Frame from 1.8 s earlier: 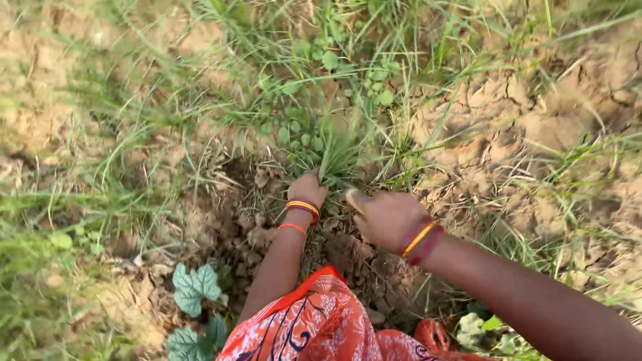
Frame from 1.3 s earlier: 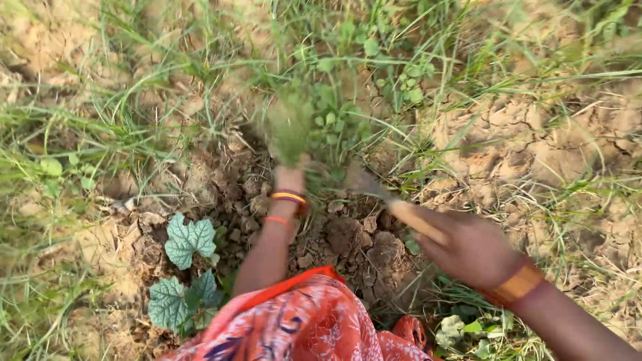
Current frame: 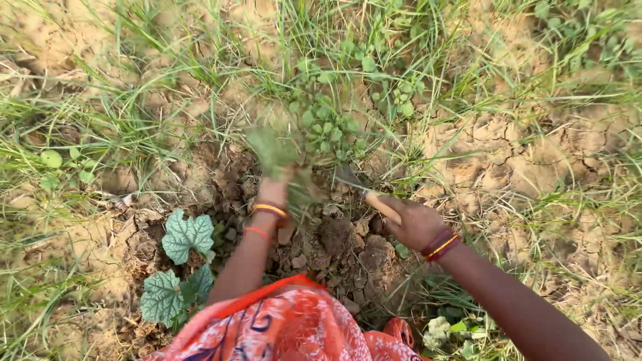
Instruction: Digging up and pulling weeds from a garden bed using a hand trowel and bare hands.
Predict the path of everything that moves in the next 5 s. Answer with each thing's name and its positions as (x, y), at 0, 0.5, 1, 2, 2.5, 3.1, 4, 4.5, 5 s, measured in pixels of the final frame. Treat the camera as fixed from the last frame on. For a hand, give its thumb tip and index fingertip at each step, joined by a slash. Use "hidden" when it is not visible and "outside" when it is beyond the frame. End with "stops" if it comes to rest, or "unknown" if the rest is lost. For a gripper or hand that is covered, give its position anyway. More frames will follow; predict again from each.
hand trowel with wooden handle: (369, 196) (349, 194) (365, 206) (353, 197) (368, 207) (383, 204) outside outside (465, 254)
thick bunch of grassy weeds: (276, 155) (333, 149) (346, 150) (350, 154) (358, 150) (224, 165) (542, 324) (525, 315) (525, 315)
left hand: (287, 178)/(291, 175) (330, 175)/(315, 168) (329, 171)/(324, 166) (334, 182)/(330, 158) (340, 175)/(335, 167) (250, 168)/(258, 179) outside/(530, 330) (400, 258)/(399, 250) (393, 221)/(386, 198)
right hand: (385, 226)/(380, 199) (367, 222)/(359, 194) (383, 234)/(381, 209) (367, 219)/(364, 199) (384, 232)/(381, 205) (406, 226)/(401, 199) outside outside (481, 284)/(469, 256)

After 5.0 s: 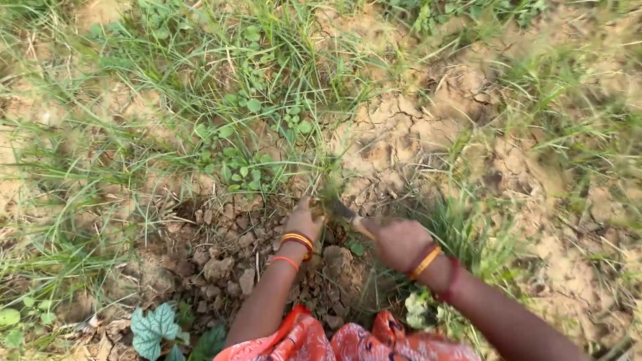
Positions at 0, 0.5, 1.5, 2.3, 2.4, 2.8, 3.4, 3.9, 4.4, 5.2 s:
hand trowel with wooden handle: (356, 221) (363, 220) (367, 210) (409, 204) (370, 184) (346, 178) (360, 199) (413, 167) (327, 203) (273, 203)
bunch of long grass weeds with roots: (323, 183) (323, 183) (281, 196) (276, 168) (291, 167) (325, 144) (301, 156) (266, 170) (210, 209) (268, 176)
left hand: (322, 217)/(308, 199) (323, 206)/(321, 198) (294, 201)/(288, 204) (295, 185)/(296, 190) (309, 180)/(305, 182) (333, 164)/(321, 166) (320, 171)/(305, 182) (308, 192)/(304, 200) (248, 218)/(247, 230) (287, 190)/(274, 187)
right hand: (379, 241)/(361, 220) (384, 245)/(371, 221) (388, 222)/(383, 207) (433, 233)/(416, 200) (389, 205)/(376, 186) (358, 201)/(364, 186) (376, 223)/(376, 202) (436, 199)/(440, 172) (353, 222)/(348, 203) (278, 206)/(279, 198)

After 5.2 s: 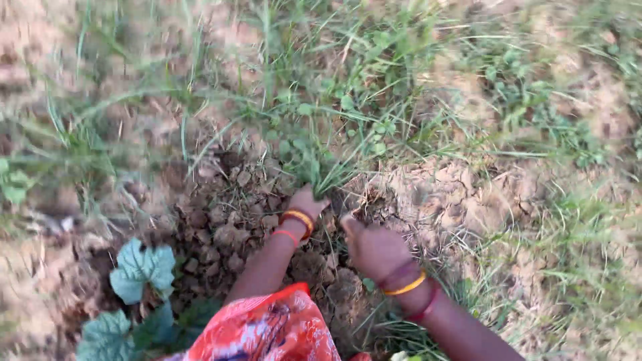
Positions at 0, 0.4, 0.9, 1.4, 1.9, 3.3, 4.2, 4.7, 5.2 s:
hand trowel with wooden handle: (347, 221) (366, 222) (436, 236) (380, 219) (420, 238) (343, 209) (356, 215) (343, 215) (344, 198)
bunch of long grass weeds with roots: (319, 175) (336, 171) (309, 161) (347, 171) (248, 173) (275, 185) (285, 187) (293, 181) (317, 165)
left hand: (327, 198)/(314, 187) (339, 188)/(330, 182) (324, 183)/(316, 179) (353, 182)/(345, 179) (269, 183)/(267, 181) (290, 207)/(288, 204) (295, 205)/(293, 206) (299, 201)/(301, 198) (325, 182)/(321, 185)
right hand: (353, 228)/(353, 218) (380, 245)/(375, 223) (449, 267)/(438, 231) (389, 249)/(390, 223) (440, 274)/(425, 238) (356, 235)/(348, 210) (380, 242)/(381, 217) (360, 244)/(358, 220) (361, 218)/(359, 194)

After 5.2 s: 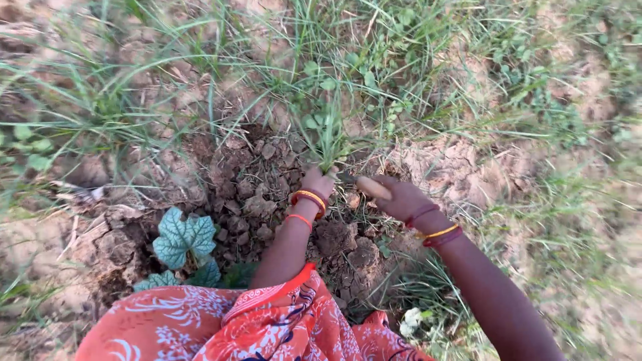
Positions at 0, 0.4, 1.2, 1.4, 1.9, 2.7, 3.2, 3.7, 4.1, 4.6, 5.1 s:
hand trowel with wooden handle: (359, 182) (348, 164) (360, 152) (367, 153) (362, 124) (370, 133) (504, 90) (391, 126) (395, 123) (418, 115) (418, 115)
bunch of long grass weeds with roots: (328, 148) (334, 145) (321, 137) (307, 135) (289, 152) (286, 132) (312, 31) (320, 23) (341, 2) (274, 34) (271, 26)
left hand: (336, 166)/(330, 168) (343, 160)/(343, 167) (331, 155)/(322, 161) (319, 157)/(302, 170) (302, 174)/(296, 175) (295, 159)/(291, 158) (333, 40)/(337, 59) (343, 38)/(339, 54) (316, 24)/(299, 21) (259, 53)/(238, 52) (271, 58)/(255, 54)
right hand: (377, 200)/(373, 178) (360, 176)/(360, 155) (358, 155)/(362, 148) (368, 154)/(371, 157) (362, 143)/(364, 145) (375, 139)/(369, 141) (544, 112)/(529, 81) (407, 148)/(402, 123) (408, 144)/(400, 117) (407, 164)/(388, 140) unknown

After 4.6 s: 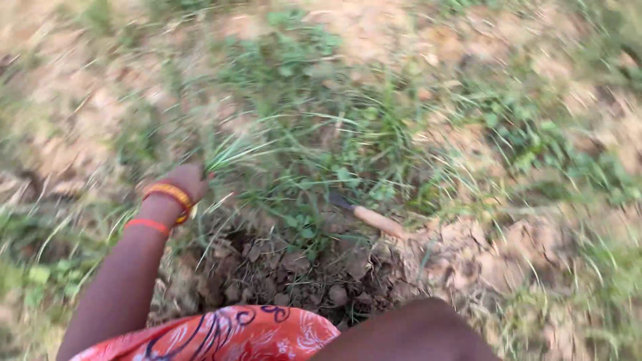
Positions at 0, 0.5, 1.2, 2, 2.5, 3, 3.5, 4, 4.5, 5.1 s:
hand trowel with wooden handle: (359, 212) (359, 212) (367, 206) (345, 248) (372, 219) (365, 217) (363, 213) (367, 220) (388, 228) (362, 232)
bunch of long grass weeds with roots: (229, 155) (227, 149) (314, 219) (296, 210) (257, 176) (330, 244) (239, 199) (314, 213) (313, 201) (295, 205)
left hand: (213, 176)/(199, 176) (227, 176)/(218, 172) (320, 250)/(301, 222) (309, 225)/(299, 222) (263, 202)/(256, 199) (320, 262)/(315, 236) (257, 204)/(262, 204) (322, 235)/(303, 221) (311, 226)/(301, 226) (299, 224)/(293, 223)

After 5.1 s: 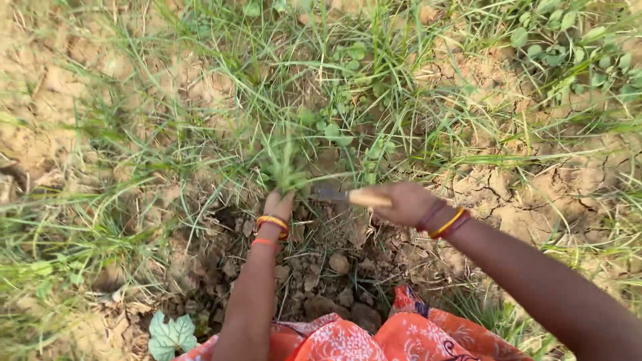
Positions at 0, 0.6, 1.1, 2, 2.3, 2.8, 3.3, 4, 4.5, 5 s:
hand trowel with wooden handle: (351, 197) (355, 183) (349, 181) (320, 191) (341, 198) (346, 195) (334, 197) (342, 202) (309, 207) (311, 207)
bunch of long grass weeds with roots: (284, 168) (298, 187) (285, 190) (287, 164) (294, 166) (272, 152) (265, 155) (184, 150) (223, 138) (202, 166)
left hand: (290, 189)/(285, 187) (275, 210)/(274, 195) (262, 209)/(264, 199) (288, 185)/(277, 176) (294, 186)/(280, 176) (286, 168)/(279, 178) (280, 172)/(273, 179) (212, 160)/(205, 153) (236, 150)/(232, 147) (212, 189)/(209, 191)
right hand: (376, 211)/(365, 190) (364, 189)/(366, 189) (359, 190)/(365, 188) (337, 203)/(321, 185) (365, 217)/(352, 193) (365, 222)/(339, 188) (355, 221)/(348, 198) (383, 243)/(360, 199) (320, 224)/(318, 200) (335, 224)/(329, 192)

